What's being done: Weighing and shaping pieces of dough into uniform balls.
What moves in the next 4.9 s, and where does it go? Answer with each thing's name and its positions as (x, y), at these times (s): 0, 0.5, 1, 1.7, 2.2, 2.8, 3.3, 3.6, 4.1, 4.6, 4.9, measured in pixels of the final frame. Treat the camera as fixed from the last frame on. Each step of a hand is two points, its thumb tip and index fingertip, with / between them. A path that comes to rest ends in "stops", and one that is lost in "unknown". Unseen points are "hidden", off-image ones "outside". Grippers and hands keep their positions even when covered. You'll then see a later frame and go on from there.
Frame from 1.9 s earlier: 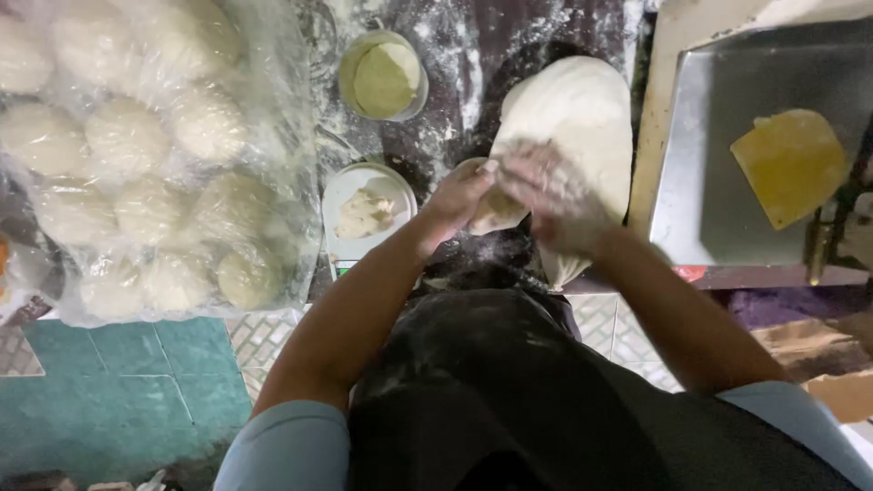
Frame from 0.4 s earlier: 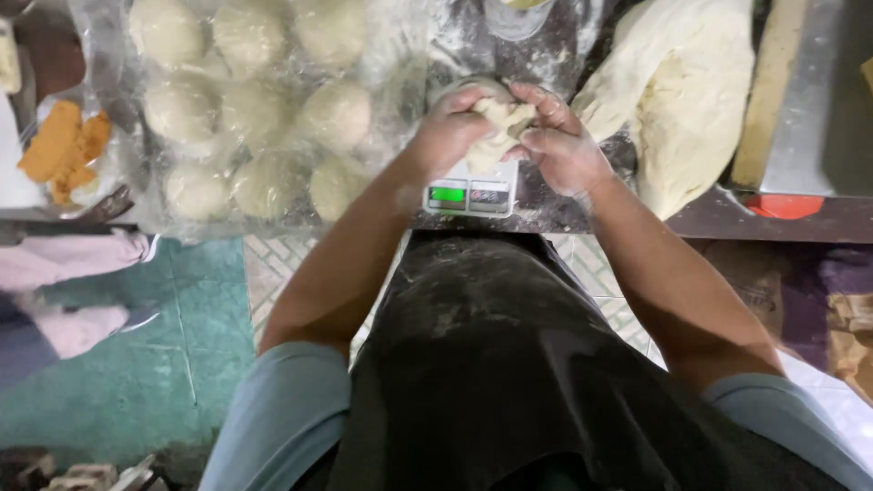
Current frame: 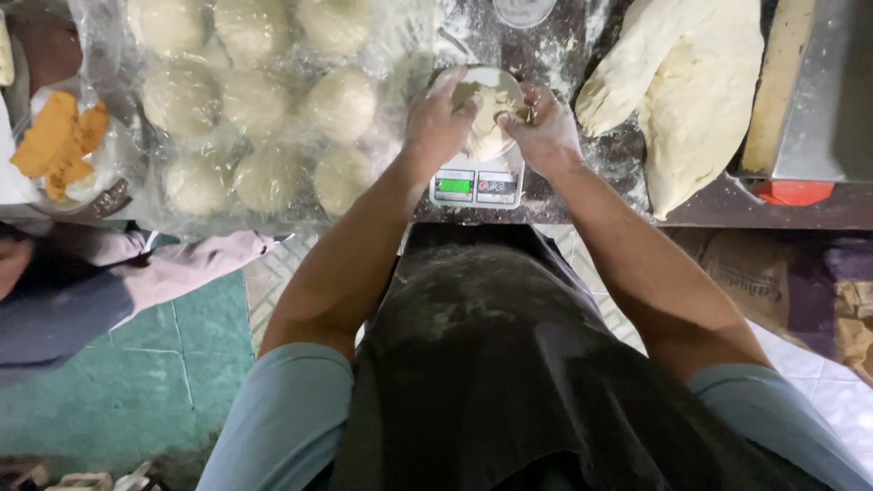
dough portion: (487, 120) (490, 117) (496, 117) (496, 109) (498, 103) (459, 112) (459, 112) (491, 104) (471, 100) stops
large mass of dough: (689, 93) (689, 93) (689, 93) (689, 93) (689, 93) (676, 36) (676, 52) stops
left hand: (479, 102)/(461, 68) (483, 121)/(469, 86) (493, 123)/(478, 92) (452, 126)/(436, 102) (482, 146)/(493, 117) (592, 107)/(588, 97) (564, 146)/(588, 121) (487, 113)/(500, 83) (432, 118)/(431, 93) (420, 143)/(410, 125) (422, 144)/(416, 126)
right hand: (500, 118)/(526, 91) (501, 116)/(514, 94) (499, 135)/(510, 92) (532, 118)/(550, 82) (519, 128)/(531, 96) (585, 109)/(582, 89) (570, 106)/(578, 85) (505, 160)/(514, 91) (495, 146)/(515, 75) (505, 127)/(543, 48) (594, 90)/(580, 37)

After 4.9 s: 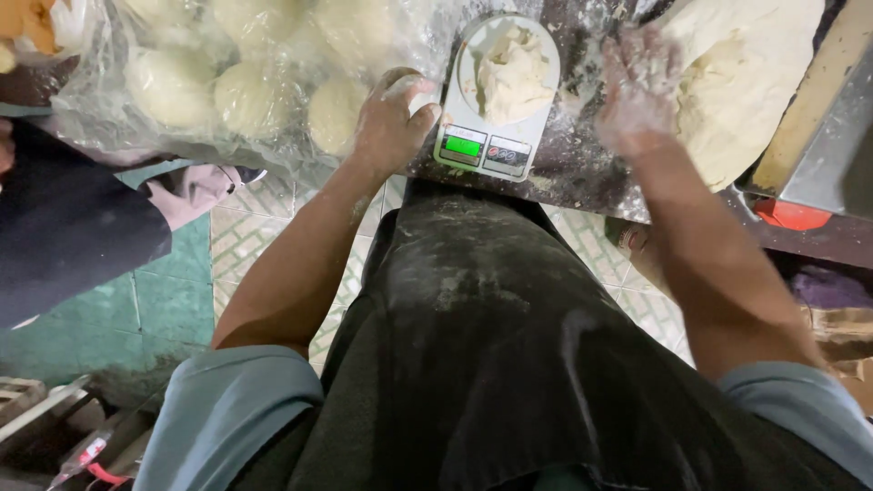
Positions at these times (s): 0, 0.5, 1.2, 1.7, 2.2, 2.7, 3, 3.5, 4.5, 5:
dough portion: (513, 75) (513, 75) (513, 75) (535, 70) (517, 87) (527, 75) (527, 75) (527, 75) (513, 49) (545, 46)
large mass of dough: (743, 75) (746, 65) (740, 70) (746, 82) (746, 82) (746, 82) (746, 82) (732, 68) (770, 76) (770, 76)
left hand: (430, 109)/(425, 87) (610, 124)/(583, 71) (609, 138)/(641, 116) (505, 101)/(497, 74) (470, 80)/(476, 52) (417, 88)/(421, 79) (433, 97)/(435, 84) (610, 120)/(607, 94) (521, 137)/(498, 53) (548, 44)/(547, 1)
right hand: (617, 94)/(620, 32) (615, 96)/(626, 61) (594, 124)/(608, 64) (534, 121)/(563, 54) (518, 117)/(529, 74) (634, 109)/(634, 53) (637, 98)/(614, 54) (588, 99)/(625, 38) (553, 122)/(551, 75) (583, 48)/(587, 4)

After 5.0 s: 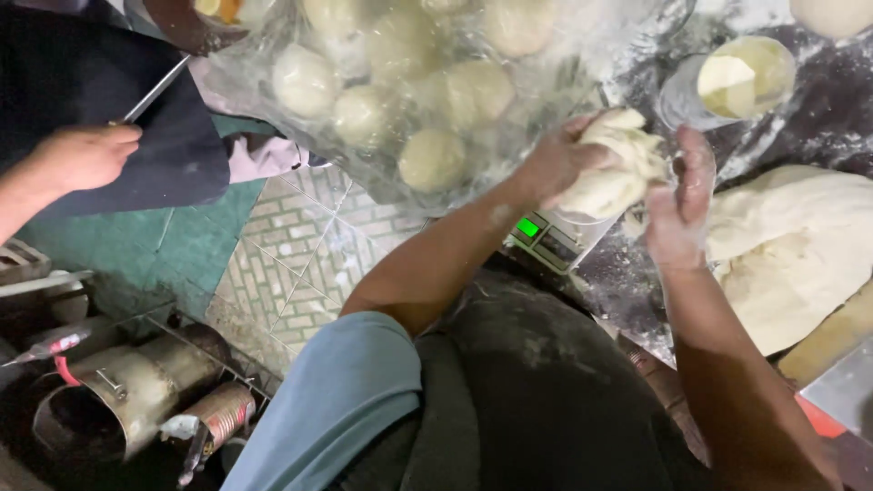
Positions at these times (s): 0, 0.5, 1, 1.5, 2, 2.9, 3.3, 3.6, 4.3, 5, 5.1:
dough portion: (612, 164) (630, 205) (681, 202) (697, 240) (718, 282) (778, 346) (825, 411) (745, 376) outside (823, 382) outside
left hand: (613, 156)/(624, 120) (657, 175)/(649, 127) (689, 230)/(659, 122) (670, 233)/(646, 139) (611, 198)/(670, 153) (688, 291)/(705, 181) (692, 372)/(753, 273) (686, 265)/(653, 241) (625, 409)/(744, 323) (726, 230)/(719, 226) (830, 395)/(837, 297)
right hand: (642, 172)/(658, 138) (685, 184)/(691, 133) (726, 174)/(694, 155) (715, 205)/(709, 175) (768, 218)/(714, 180) (846, 300)/(765, 216) (835, 310)/(782, 247) (842, 290)/(759, 235) (780, 374)/(736, 220) (818, 382)/(839, 256) outside/(813, 221)

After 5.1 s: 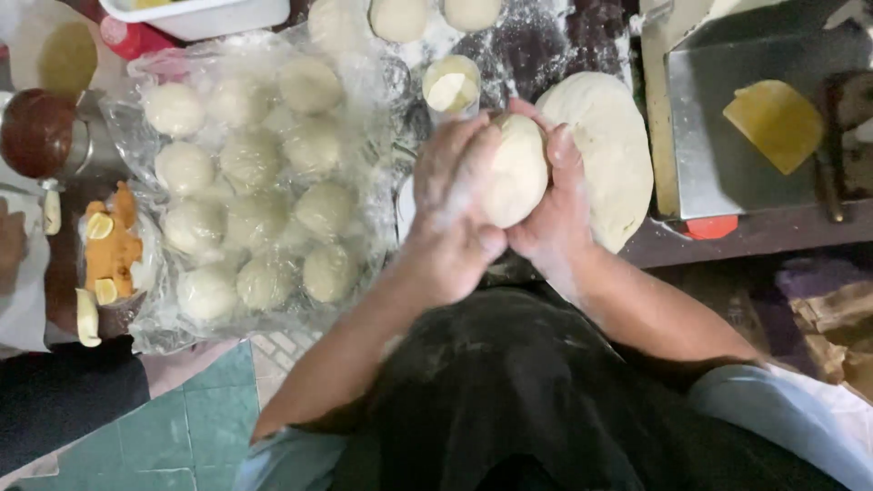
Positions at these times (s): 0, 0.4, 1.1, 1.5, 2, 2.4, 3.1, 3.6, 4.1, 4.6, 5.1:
dough portion: (510, 170) (551, 169) (604, 201) (568, 185) (549, 100) (513, 9) outside stops
large mass of dough: (606, 153) (606, 153) (606, 153) (606, 153) (606, 153) (606, 153) (606, 153) (606, 153) (530, 152) (542, 192) (553, 183)
left hand: (490, 199)/(495, 148) (529, 183)/(530, 140) (508, 173)/(519, 160) (466, 164)/(485, 162) (498, 135)/(500, 107) (388, 274)/(377, 252) (421, 149)/(419, 152) (489, 100)/(485, 98) (490, 151)/(475, 126) (522, 118)/(514, 88) (495, 105)/(502, 77)
right hand: (558, 155)/(494, 119) (612, 139)/(518, 110) (626, 169)/(544, 113) (606, 161)/(519, 117) (594, 76)/(537, 75) outside/(522, 2) (507, 61)/(511, 45) (547, 90)/(511, 104) (506, 135)/(501, 87) (510, 120)/(517, 67) (483, 133)/(490, 98)

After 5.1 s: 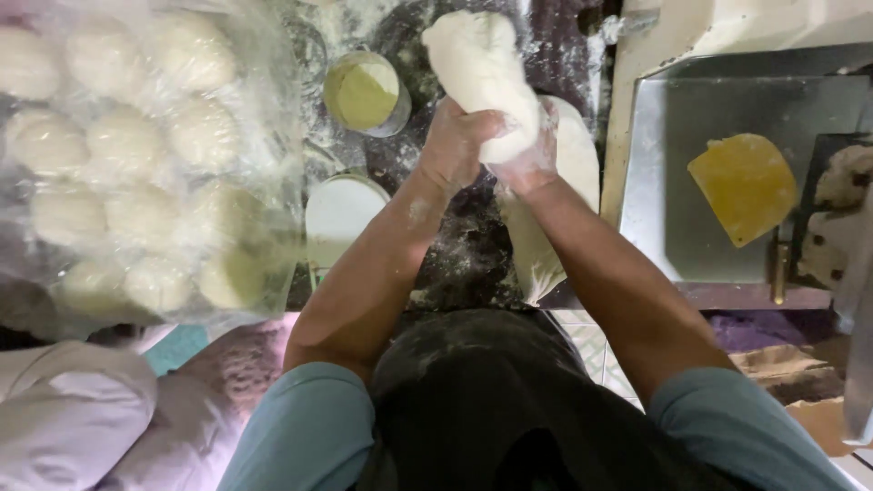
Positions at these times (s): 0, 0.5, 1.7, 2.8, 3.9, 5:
dough portion: (483, 79) (485, 164) (362, 229) (364, 207) (388, 213) (373, 271)
large mass of dough: (552, 205) (532, 203) stops
left hand: (503, 118)/(510, 81) (444, 180)/(448, 132) (328, 189)/(312, 157) (373, 231)/(349, 202) (414, 256)/(403, 229) (342, 202)/(362, 182)
right hand: (474, 134)/(485, 96) (555, 116)/(493, 126) (535, 203)/(513, 194) (370, 257)/(365, 193) (550, 171)/(551, 159) (381, 251)/(395, 204)

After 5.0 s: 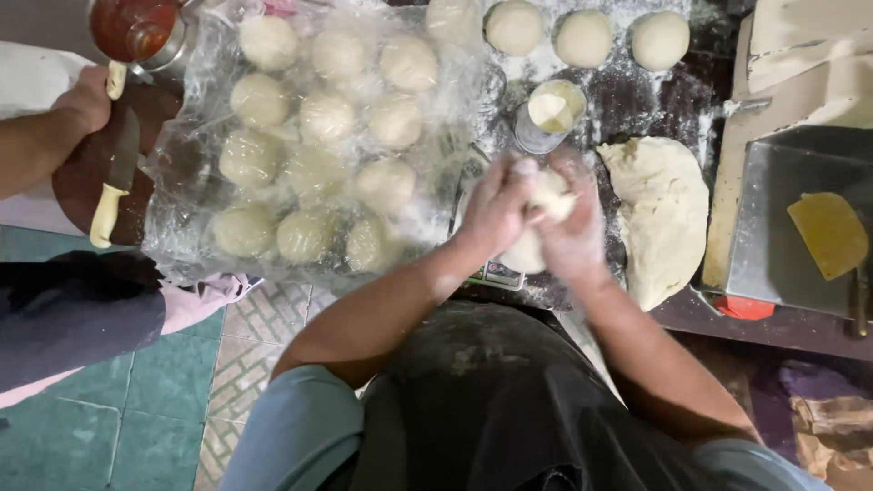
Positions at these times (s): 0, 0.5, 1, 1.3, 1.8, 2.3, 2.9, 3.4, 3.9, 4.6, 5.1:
dough portion: (537, 215) (539, 240) (594, 266) (659, 251) (771, 298) outside (835, 344) (806, 328) (848, 397) (854, 376) (811, 279)
left hand: (526, 156)/(528, 157) (513, 174)/(535, 180) (593, 212)/(602, 170) (624, 232)/(620, 182) (725, 225)/(722, 203) outside (807, 346)/(758, 286) (740, 249)/(708, 229) (799, 332)/(781, 333) (844, 377)/(859, 305) (686, 168)/(700, 151)
right hand: (555, 196)/(567, 168) (623, 209)/(591, 155) (674, 237)/(645, 170) (769, 264)/(701, 190) outside/(822, 211) outside/(775, 203) outside/(780, 236) (855, 402)/(853, 310) outside/(814, 317) outside/(825, 274) outside

